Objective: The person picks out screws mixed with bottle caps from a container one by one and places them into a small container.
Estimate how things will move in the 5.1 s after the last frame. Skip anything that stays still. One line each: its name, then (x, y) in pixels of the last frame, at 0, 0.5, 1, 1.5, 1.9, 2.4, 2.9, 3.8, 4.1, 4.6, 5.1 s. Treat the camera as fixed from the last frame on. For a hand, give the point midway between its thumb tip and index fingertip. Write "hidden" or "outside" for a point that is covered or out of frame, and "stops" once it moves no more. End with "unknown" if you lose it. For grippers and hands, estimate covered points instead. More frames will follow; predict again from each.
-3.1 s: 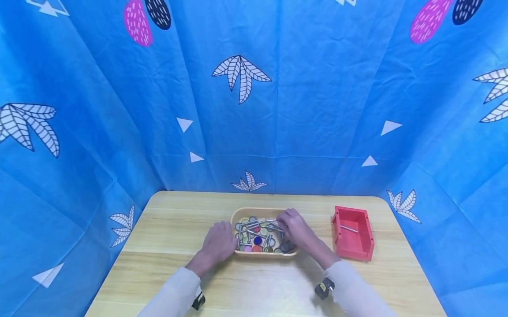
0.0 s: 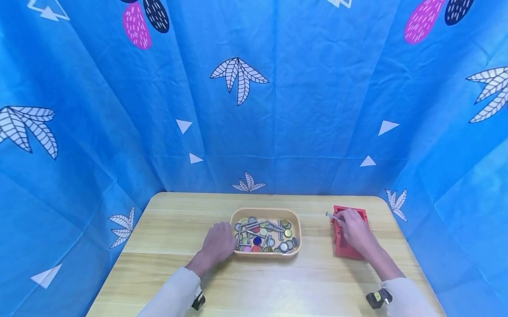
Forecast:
long silver screw: (334, 217) (345, 216) (347, 217) (344, 218) (343, 219) hidden hidden hidden hidden hidden hidden
right hand: (336, 220) (347, 220) (352, 221) (351, 221) (349, 222) (343, 226) (342, 229) (343, 221) (341, 217) (333, 212) (318, 208)

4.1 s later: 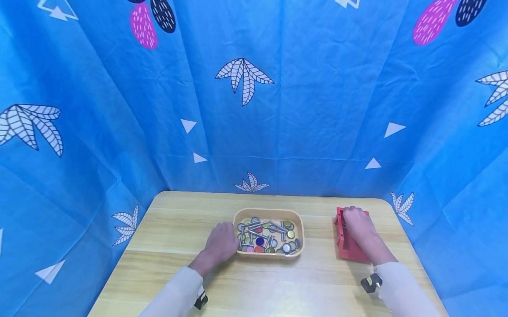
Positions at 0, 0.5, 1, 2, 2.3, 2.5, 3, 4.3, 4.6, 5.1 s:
right hand: (345, 219) (337, 214) (321, 210) (290, 216) (286, 223) (284, 227) (278, 234) (278, 232) (279, 229) (280, 226)

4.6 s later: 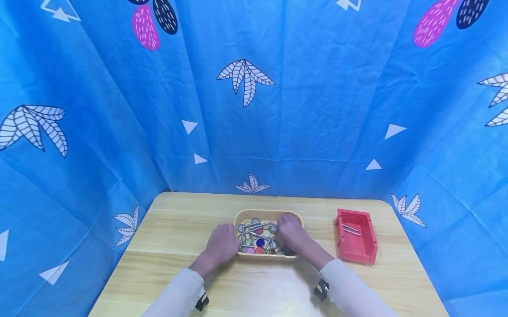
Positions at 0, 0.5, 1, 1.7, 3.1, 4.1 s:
long silver screw: (276, 225) (279, 224) (281, 223) (298, 221) (339, 226) (353, 228)
right hand: (279, 230) (281, 227) (289, 226) (304, 223) (343, 232) (361, 234)

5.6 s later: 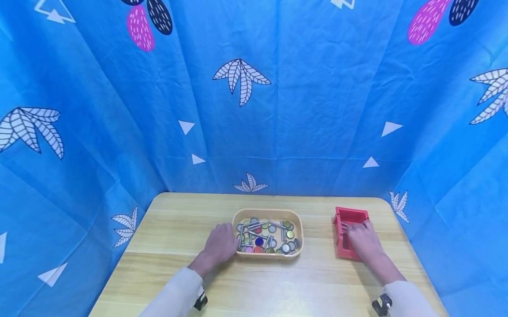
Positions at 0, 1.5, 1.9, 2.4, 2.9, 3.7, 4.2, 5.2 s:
right hand: (351, 236) (351, 226) (332, 222) (295, 223) (278, 234) (267, 243) (267, 244) (274, 242)

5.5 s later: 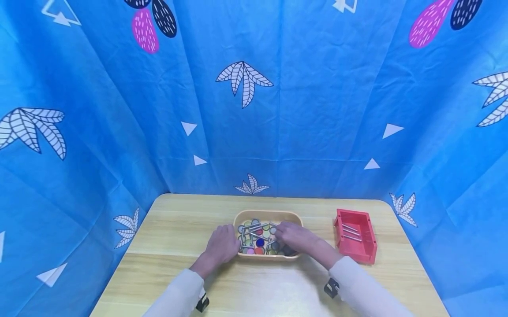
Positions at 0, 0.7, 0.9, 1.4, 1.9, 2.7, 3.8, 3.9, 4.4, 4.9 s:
long silver screw: (271, 241) (279, 235) (286, 231) (299, 228) (321, 227) (341, 228) (354, 232) stops
right hand: (276, 245) (285, 231) (290, 230) (304, 231) (327, 234) (344, 231) (358, 235) stops

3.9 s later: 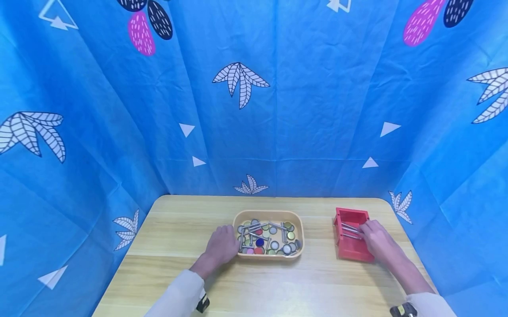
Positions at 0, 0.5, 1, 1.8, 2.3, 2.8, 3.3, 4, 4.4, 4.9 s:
long silver screw: (352, 230) (351, 231) (350, 232) (349, 237) (351, 241) stops
right hand: (357, 234) (357, 236) (356, 237) (357, 238) (351, 224) (326, 217) (296, 223) (269, 238) (266, 244) (265, 247)

